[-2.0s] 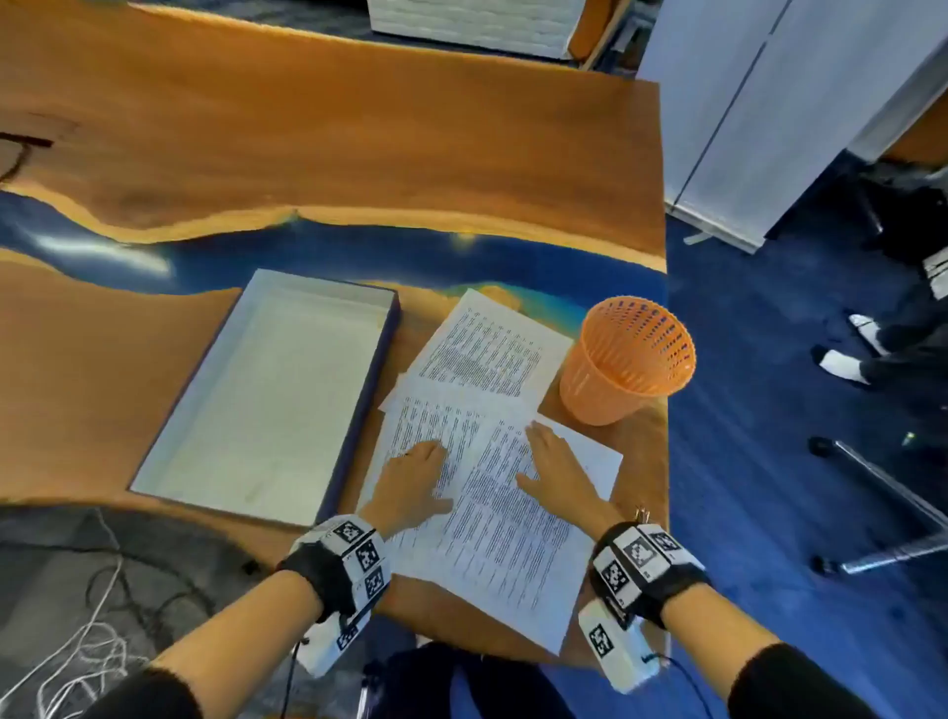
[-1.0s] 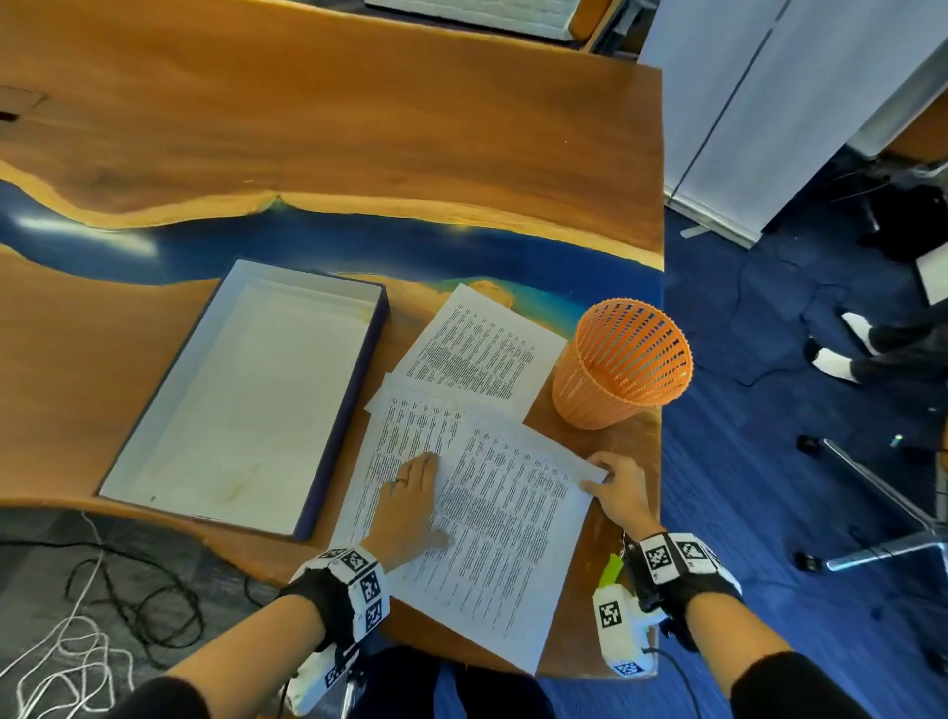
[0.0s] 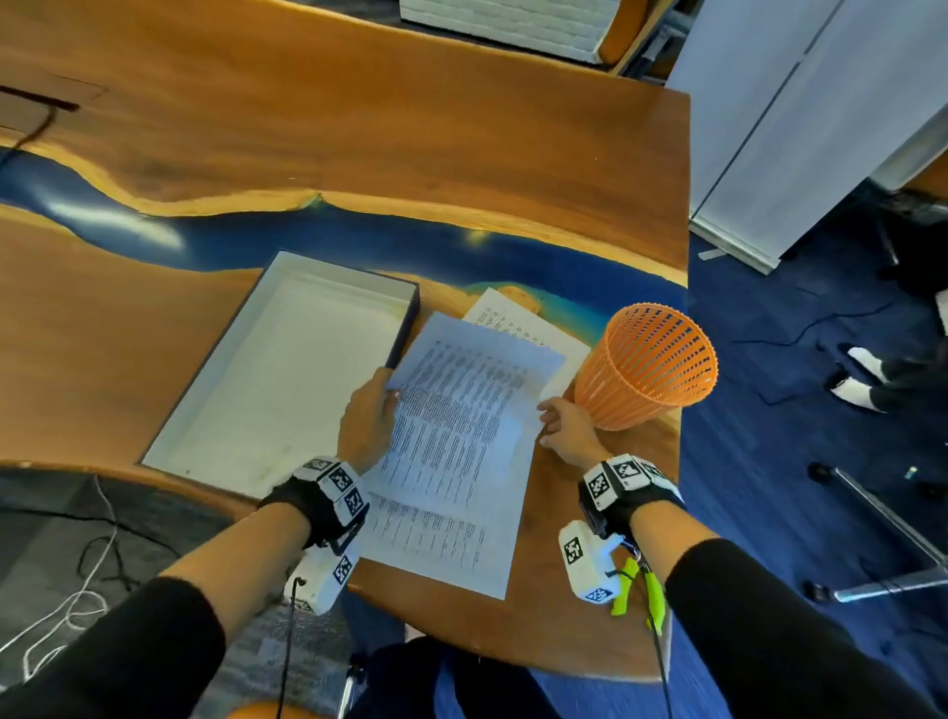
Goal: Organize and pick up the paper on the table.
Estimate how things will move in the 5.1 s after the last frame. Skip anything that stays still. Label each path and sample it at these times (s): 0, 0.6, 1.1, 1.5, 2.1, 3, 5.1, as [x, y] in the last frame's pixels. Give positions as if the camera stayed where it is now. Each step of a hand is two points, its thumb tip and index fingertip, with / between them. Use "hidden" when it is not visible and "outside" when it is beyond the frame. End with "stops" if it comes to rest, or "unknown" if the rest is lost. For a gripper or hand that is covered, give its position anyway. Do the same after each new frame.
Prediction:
printed paper sheet: [459, 415] [437, 348] [427, 349] [404, 330] [459, 274] [501, 245] hidden
printed paper sheet: [437, 526] [437, 526] [438, 515] [498, 573] [441, 392] [449, 331] hidden
left hand: [394, 393]/[396, 393] [372, 344]/[370, 334] [369, 340]/[352, 319] [347, 336]/[365, 331] [423, 349]/[421, 337] [402, 311]/[397, 285] [369, 290]/[375, 281]
right hand: [543, 442]/[540, 411] [505, 456]/[525, 395] [520, 445]/[524, 442] [542, 444]/[545, 446] [535, 344]/[546, 336] [528, 349]/[532, 325] [497, 418]/[551, 411]

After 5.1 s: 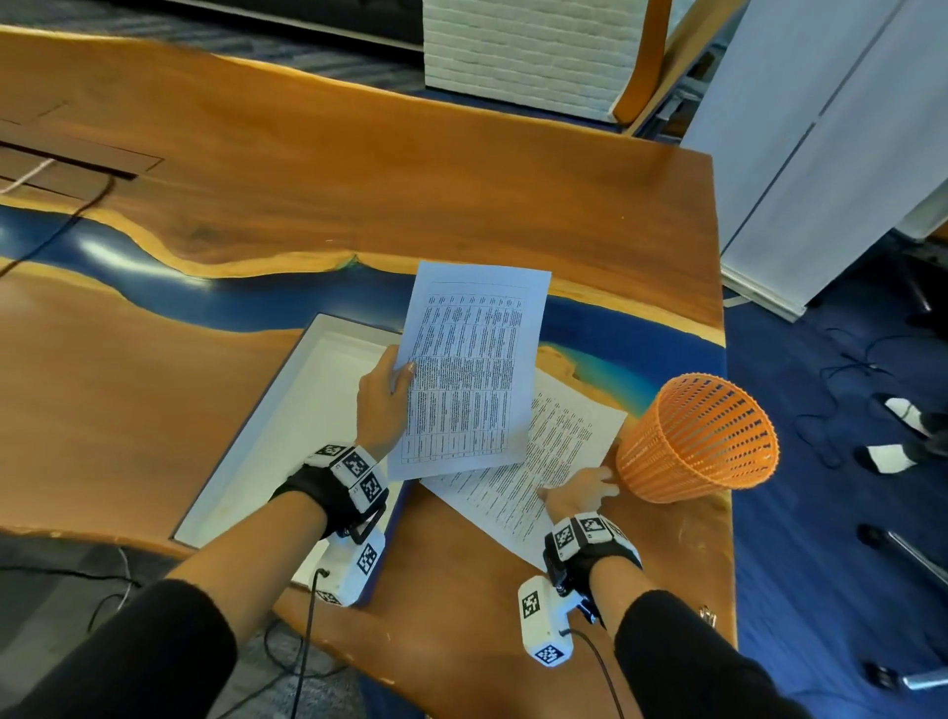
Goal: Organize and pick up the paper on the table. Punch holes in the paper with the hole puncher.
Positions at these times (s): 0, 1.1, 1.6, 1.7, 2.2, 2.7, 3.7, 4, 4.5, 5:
stack of printed paper sheets: [470, 371] [438, 330] [519, 404] [521, 411] [534, 384] [537, 398] [533, 432] [527, 433] [556, 448] [529, 415]
green-handled hole puncher: [707, 623] [707, 623] [707, 623] [707, 623] [707, 623] [707, 623] [707, 623] outside outside [624, 671]
left hand: [412, 361]/[417, 351] [389, 334]/[390, 314] [461, 389]/[469, 364] [449, 367]/[468, 382] [465, 391]/[468, 362] [473, 401]/[473, 376] [479, 434]/[487, 417] [472, 437]/[478, 425] [504, 460]/[510, 445] [476, 432]/[478, 414]
right hand: [537, 489]/[594, 482] [594, 475]/[598, 470] [590, 420]/[578, 416] [588, 426]/[582, 417] [589, 429]/[595, 401] [590, 429]/[593, 409] [663, 697]/[750, 676] [654, 698]/[733, 678] [665, 680]/[722, 670] [588, 600]/[583, 614]

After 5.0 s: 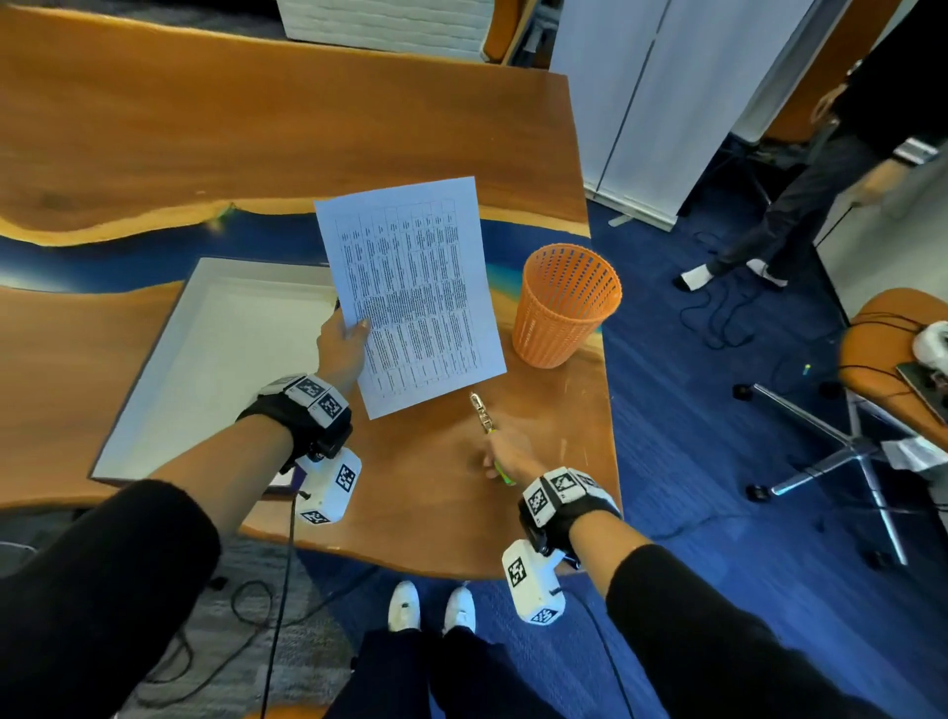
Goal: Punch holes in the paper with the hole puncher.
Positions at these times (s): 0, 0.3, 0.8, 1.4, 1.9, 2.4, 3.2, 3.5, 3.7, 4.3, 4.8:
stack of printed paper sheets: [412, 297] [389, 270] [370, 255] [372, 262] [378, 265] [388, 269] [397, 279] [396, 278] [395, 277] [377, 264] [385, 266]
green-handled hole puncher: [492, 437] [429, 415] [385, 406] [366, 404] [371, 402] [380, 403] [390, 412] [385, 406] [386, 405] [394, 409] [427, 396]
left hand: [366, 317]/[367, 305] [346, 296]/[346, 285] [325, 284]/[327, 274] [327, 290]/[329, 282] [333, 291]/[335, 283] [343, 293]/[345, 286] [372, 330]/[361, 300] [371, 326]/[359, 299] [370, 325]/[357, 296] [362, 308]/[346, 286] [351, 302]/[343, 285]
right hand: [489, 440]/[485, 448] [419, 436]/[419, 436] [387, 436]/[384, 431] [369, 423]/[369, 429] [372, 414]/[377, 428] [382, 419]/[382, 430] [383, 423]/[384, 421] [388, 422]/[384, 376] [392, 417]/[376, 371] [391, 413]/[384, 376] [426, 420]/[419, 416]

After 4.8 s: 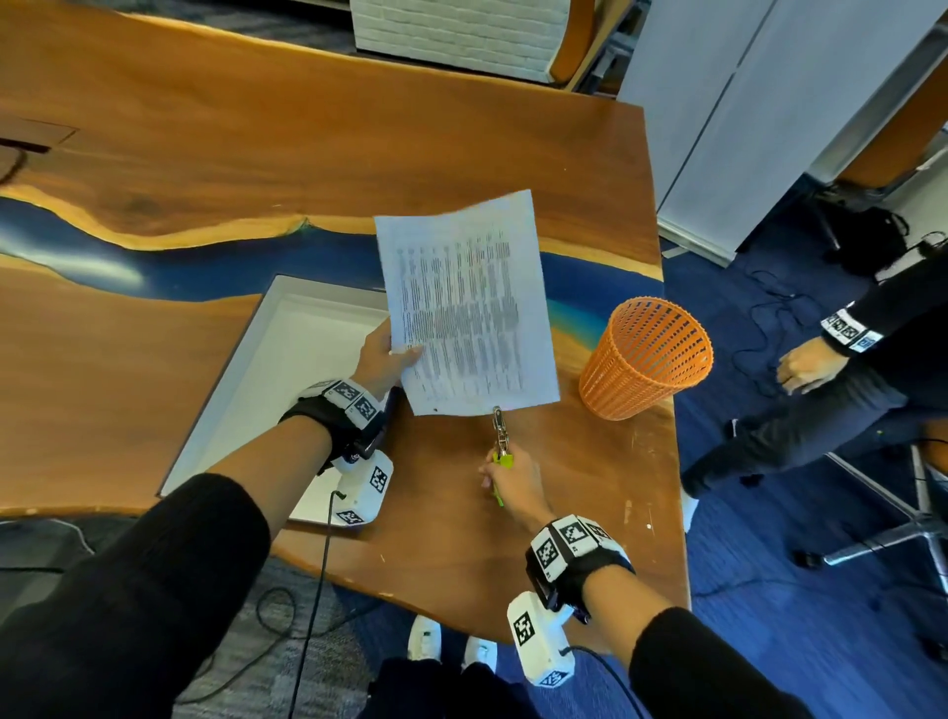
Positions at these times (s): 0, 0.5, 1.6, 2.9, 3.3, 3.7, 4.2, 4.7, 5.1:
stack of printed paper sheets: [467, 308] [469, 324] [484, 316] [479, 316] [477, 317] [476, 313] [461, 309] [468, 310] [481, 327]
green-handled hole puncher: [502, 452] [486, 463] [489, 453] [486, 447] [485, 451] [484, 452] [515, 454] [493, 456] [519, 444]
left hand: [430, 343]/[420, 322] [417, 343]/[417, 326] [432, 341]/[430, 323] [427, 342]/[425, 322] [424, 342]/[422, 322] [421, 340]/[419, 319] [409, 335]/[407, 314] [419, 340]/[416, 319] [426, 349]/[426, 331]
right hand: [490, 470]/[485, 466] [476, 483]/[470, 475] [484, 474]/[478, 471] [487, 467]/[474, 472] [473, 463]/[489, 421] [478, 463]/[477, 409] [506, 470]/[496, 460] [489, 478]/[478, 469] [484, 430]/[499, 444]

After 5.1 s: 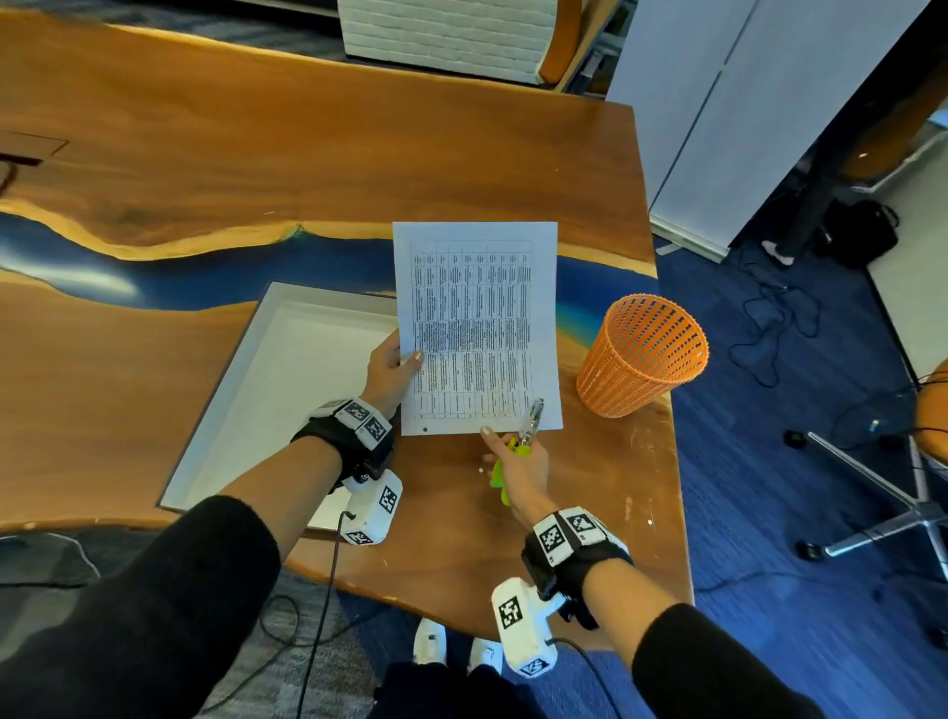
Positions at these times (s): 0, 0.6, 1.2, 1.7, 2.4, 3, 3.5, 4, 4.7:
stack of printed paper sheets: [477, 328] [484, 330] [451, 310] [460, 313] [471, 318] [476, 326] [480, 328] [477, 324] [463, 321]
green-handled hole puncher: [518, 443] [519, 439] [529, 452] [529, 444] [531, 446] [533, 452] [537, 451] [539, 447] [546, 465]
left hand: [423, 351]/[422, 333] [432, 361]/[431, 341] [401, 342]/[398, 321] [408, 343]/[406, 323] [419, 346]/[418, 324] [423, 351]/[424, 333] [427, 351]/[428, 335] [425, 348]/[426, 331] [407, 344]/[410, 324]
right hand: [483, 431]/[499, 444] [478, 434]/[491, 432] [524, 463]/[517, 469] [521, 453]/[513, 462] [527, 463]/[519, 467] [530, 476]/[519, 477] [530, 472]/[518, 474] [526, 460]/[534, 413] [533, 476]/[533, 417]

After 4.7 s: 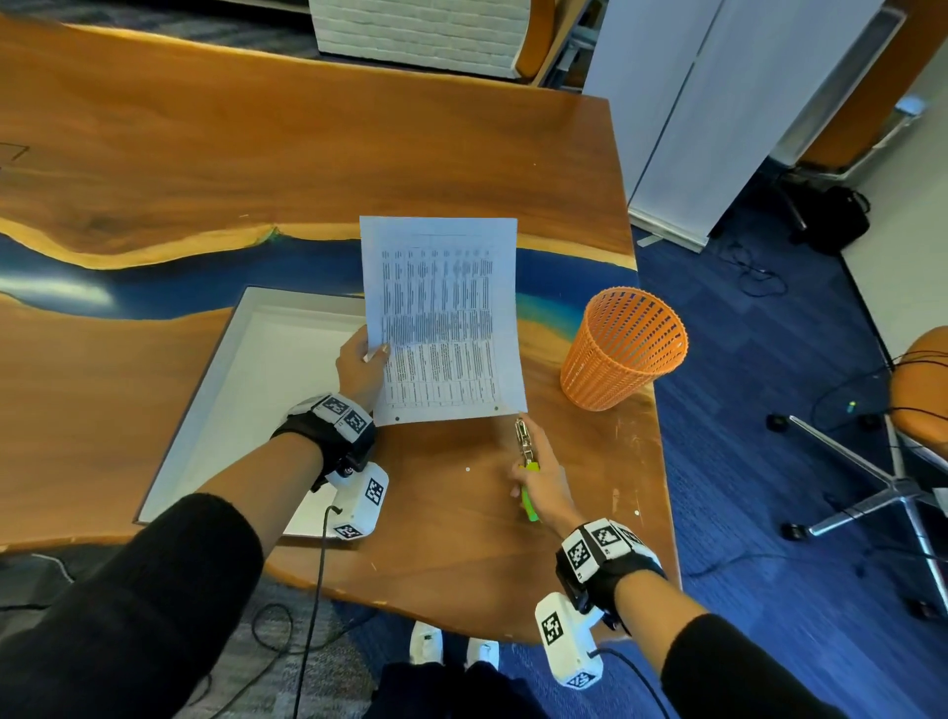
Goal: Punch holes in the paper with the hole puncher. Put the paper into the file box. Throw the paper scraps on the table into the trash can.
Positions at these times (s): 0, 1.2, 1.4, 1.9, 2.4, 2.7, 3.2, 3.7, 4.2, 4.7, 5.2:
stack of printed paper sheets: [443, 320] [481, 332] [503, 345] [498, 362] [470, 350] [373, 371] [303, 407] [286, 407] stops
green-handled hole puncher: [529, 463] [559, 515] stops
left hand: [387, 345]/[390, 325] [418, 363]/[418, 344] [428, 365]/[430, 345] [432, 378]/[440, 362] [396, 359]/[387, 343] [288, 368]/[294, 366] [224, 401]/[230, 395] [336, 365]/[336, 349] [489, 509]/[508, 427] [468, 517]/[486, 424] [467, 516]/[484, 425]
right hand: [519, 473]/[517, 414] [530, 412]/[537, 387] [539, 396]/[546, 374] [560, 388]/[554, 375] [538, 379]/[555, 354] [433, 388]/[429, 381] [344, 425]/[349, 397] [450, 409]/[441, 388] [638, 510]/[637, 489] [641, 524]/[639, 514] [639, 518]/[636, 516]

